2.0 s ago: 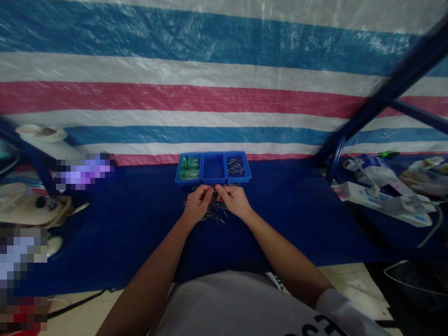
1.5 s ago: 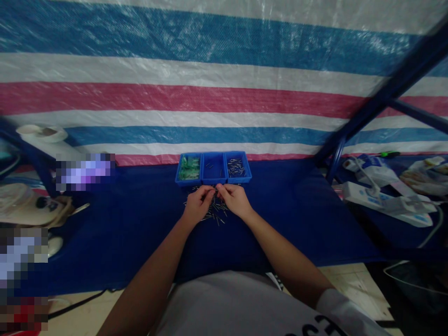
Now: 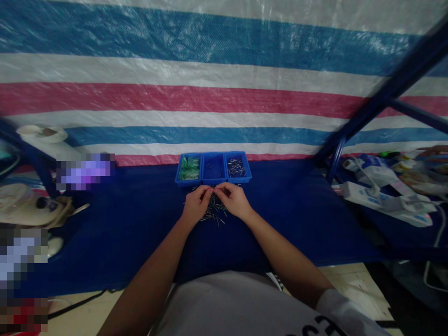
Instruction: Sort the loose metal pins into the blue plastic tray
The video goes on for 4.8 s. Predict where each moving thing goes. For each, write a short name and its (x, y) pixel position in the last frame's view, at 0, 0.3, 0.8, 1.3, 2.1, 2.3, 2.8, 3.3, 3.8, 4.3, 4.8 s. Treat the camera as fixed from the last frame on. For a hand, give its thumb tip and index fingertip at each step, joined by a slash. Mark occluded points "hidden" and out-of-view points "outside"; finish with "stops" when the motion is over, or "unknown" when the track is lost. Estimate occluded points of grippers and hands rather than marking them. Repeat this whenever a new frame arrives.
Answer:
thin metal pin: (214, 189) (213, 189) (215, 189) (213, 189) (213, 188) (213, 189) (214, 189) (211, 191) (216, 188) (216, 188) (239, 172)
right hand: (215, 189)/(214, 191) (215, 190)/(213, 191) (217, 188)/(215, 193) (215, 191)/(213, 190) (216, 189)/(214, 190) (213, 192)/(212, 190) (216, 189)/(214, 192) (212, 195)/(210, 194) (217, 188)/(217, 188) (216, 186)/(220, 196) (240, 168)/(237, 177)

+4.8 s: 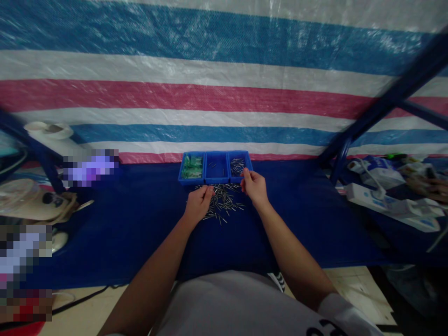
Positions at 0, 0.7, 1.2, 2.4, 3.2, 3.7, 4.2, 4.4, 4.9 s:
thin metal pin: hidden hidden (230, 189) (218, 187) stops
right hand: (244, 167)/(240, 176) (234, 189)/(233, 188) (231, 189)/(232, 190) (222, 187)/(220, 188) (223, 186)/(220, 185) stops

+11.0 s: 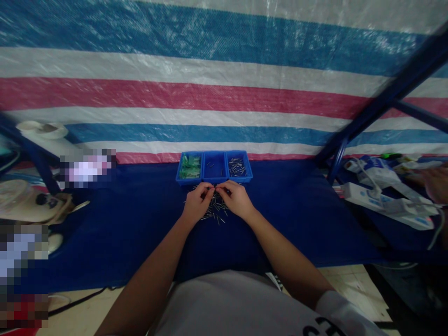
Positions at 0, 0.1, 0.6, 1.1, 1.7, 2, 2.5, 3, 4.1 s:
left hand: (213, 189)/(213, 188) (213, 189)/(213, 190) (214, 190)/(215, 188) (212, 189)/(214, 188) (211, 188)/(210, 197) (212, 189)/(212, 193) (215, 192)/(215, 191) (212, 189)/(213, 193) (211, 189)/(211, 198)
right hand: (218, 188)/(215, 189) (218, 188)/(215, 189) (218, 188)/(217, 187) (218, 188)/(216, 189) (217, 189)/(215, 191) (217, 189)/(214, 193) (218, 186)/(219, 199) (216, 188)/(216, 191) (215, 191)/(213, 190)

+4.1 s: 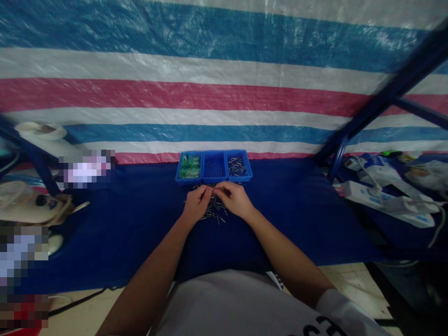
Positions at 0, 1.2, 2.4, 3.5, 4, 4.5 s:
left hand: (211, 189)/(211, 198) (214, 190)/(214, 189) (215, 190)/(215, 188) (211, 188)/(212, 191) (216, 192)/(215, 192) (210, 188)/(211, 191)
right hand: (215, 190)/(213, 190) (218, 186)/(218, 197) (219, 186)/(217, 189) (216, 189)/(215, 195) (219, 183)/(220, 199) (216, 188)/(216, 189)

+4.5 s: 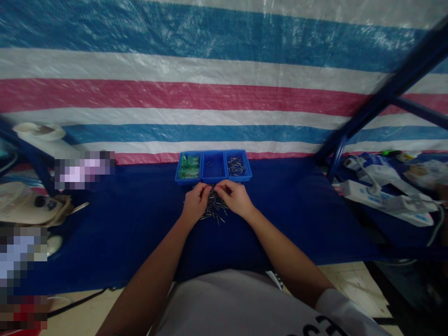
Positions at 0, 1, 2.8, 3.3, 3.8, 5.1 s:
left hand: (210, 188)/(210, 191) (211, 189)/(208, 198) (208, 188)/(210, 196) (208, 189)/(209, 198) (201, 187)/(207, 186) (203, 188)/(208, 189)

